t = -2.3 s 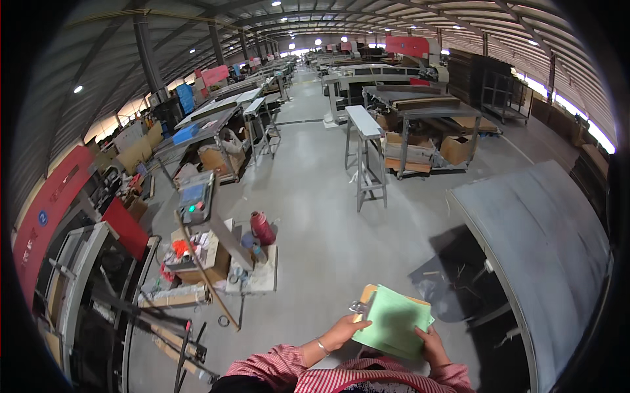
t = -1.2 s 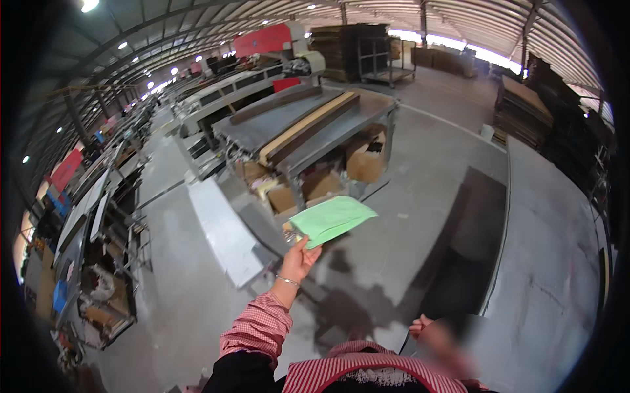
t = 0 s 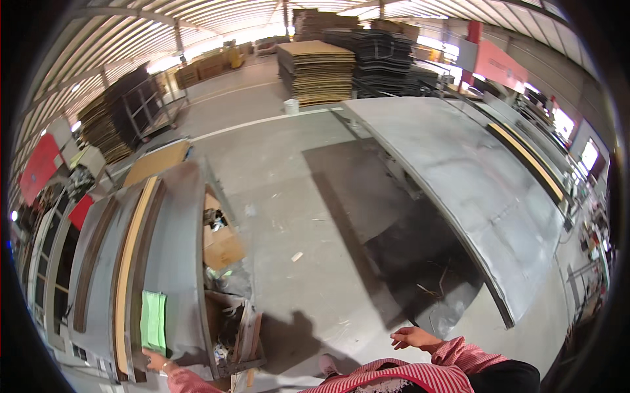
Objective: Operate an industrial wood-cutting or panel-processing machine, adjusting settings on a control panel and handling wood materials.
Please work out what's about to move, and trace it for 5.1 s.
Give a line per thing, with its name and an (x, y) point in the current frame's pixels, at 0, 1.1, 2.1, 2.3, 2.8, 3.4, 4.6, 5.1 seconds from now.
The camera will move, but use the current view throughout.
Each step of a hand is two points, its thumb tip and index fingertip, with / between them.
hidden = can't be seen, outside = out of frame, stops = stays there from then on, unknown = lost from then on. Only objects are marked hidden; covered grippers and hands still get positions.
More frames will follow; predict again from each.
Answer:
clipboard with green papers: (154, 322) hidden (152, 350) stops
stack of large tan panels: (527, 157) (527, 157) (527, 157) (527, 157) (521, 158) (519, 170) (549, 243) (551, 273)
left hand: (133, 368)/(137, 372) (536, 284)/(534, 285) (543, 197)/(540, 198) (538, 191)/(534, 193) (535, 185)/(531, 193) (525, 198)/(521, 201) (551, 288)/(546, 283) (547, 303)/(539, 306)
right hand: (382, 337)/(382, 340) (559, 291)/(554, 291) (546, 197)/(544, 197) (540, 201)/(539, 201) (538, 200)/(537, 201) (542, 188)/(540, 187) (557, 253)/(551, 255) (561, 284)/(552, 290)

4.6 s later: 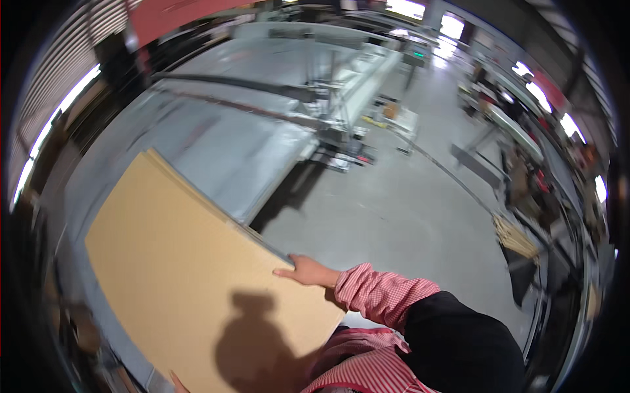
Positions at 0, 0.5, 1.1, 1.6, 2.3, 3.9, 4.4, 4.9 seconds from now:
stack of large tan panels: (192, 285) (239, 316) (159, 354) hidden hidden hidden hidden hidden
left hand: (186, 392)/(179, 379) outside unknown
right hand: (276, 270)/(291, 256) (337, 325)/(337, 318) (299, 352)/(291, 346) unknown

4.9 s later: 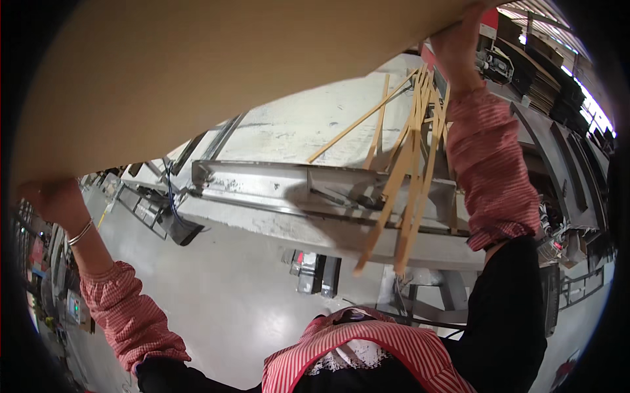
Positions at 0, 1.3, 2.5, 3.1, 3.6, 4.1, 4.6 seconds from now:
stack of large tan panels: (217, 59) (304, 107) stops
bundle of thin tan offcut strips: (413, 147) (423, 131) (370, 109) (350, 94) (290, 77) (150, 203) (145, 297)
left hand: (29, 188)/(33, 162) (315, 96)/(314, 86) (379, 105)/(383, 109) (357, 98)/(366, 99) (296, 82)/(309, 69) (148, 208)/(147, 180) (129, 299)/(131, 287)
right hand: (489, 15)/outside (442, 144)/(457, 164) (428, 102)/(426, 109) (389, 106)/(386, 112) (364, 136)/(369, 155) (238, 214)/(219, 196) (146, 294)/(153, 296)

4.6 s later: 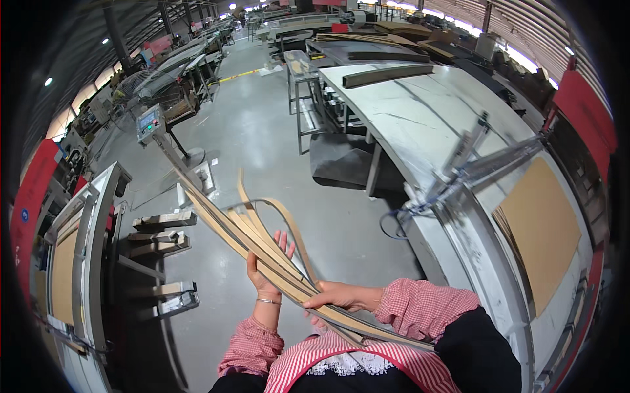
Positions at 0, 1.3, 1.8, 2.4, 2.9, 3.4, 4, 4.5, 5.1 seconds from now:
bundle of thin tan offcut strips: (276, 265) (331, 131) (345, 135) (338, 147) (338, 147) (338, 147) (338, 147) hidden hidden
dark gray scrap mat: (351, 162) (351, 162) (339, 158) (365, 161) (331, 164) (331, 164) (331, 164) hidden hidden
long dark metal bar: (387, 75) (387, 75) (387, 75) (387, 75) (387, 75) (387, 75) (388, 87) (422, 114) (433, 117)
left hand: (250, 253)/(266, 233) (340, 121)/(342, 129) (312, 136)/(311, 136) (319, 144)/(318, 143) (324, 117)/(328, 114) (308, 132)/(311, 136) (366, 104)/(369, 98) (388, 136)/(391, 122) (481, 234)/(490, 219)
right hand: (306, 304)/(306, 302) (318, 122)/(321, 125) (343, 129)/(353, 133) (357, 160)/(360, 175) (370, 170)/(370, 177) (292, 182)/(296, 191) (298, 263)/(293, 264) (485, 271)/(495, 277) (534, 312)/(550, 301)

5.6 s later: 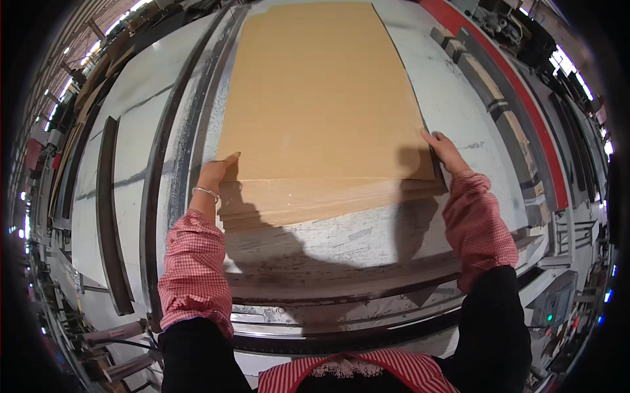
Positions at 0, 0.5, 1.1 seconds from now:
stack of large tan panels: (323, 103) (342, 145) (342, 149)
left hand: (236, 154)/(229, 165) (245, 247)/(238, 238) (243, 229)/(233, 222)
right hand: (425, 133)/(432, 135) (454, 213)/(454, 217) (440, 185)/(441, 182)

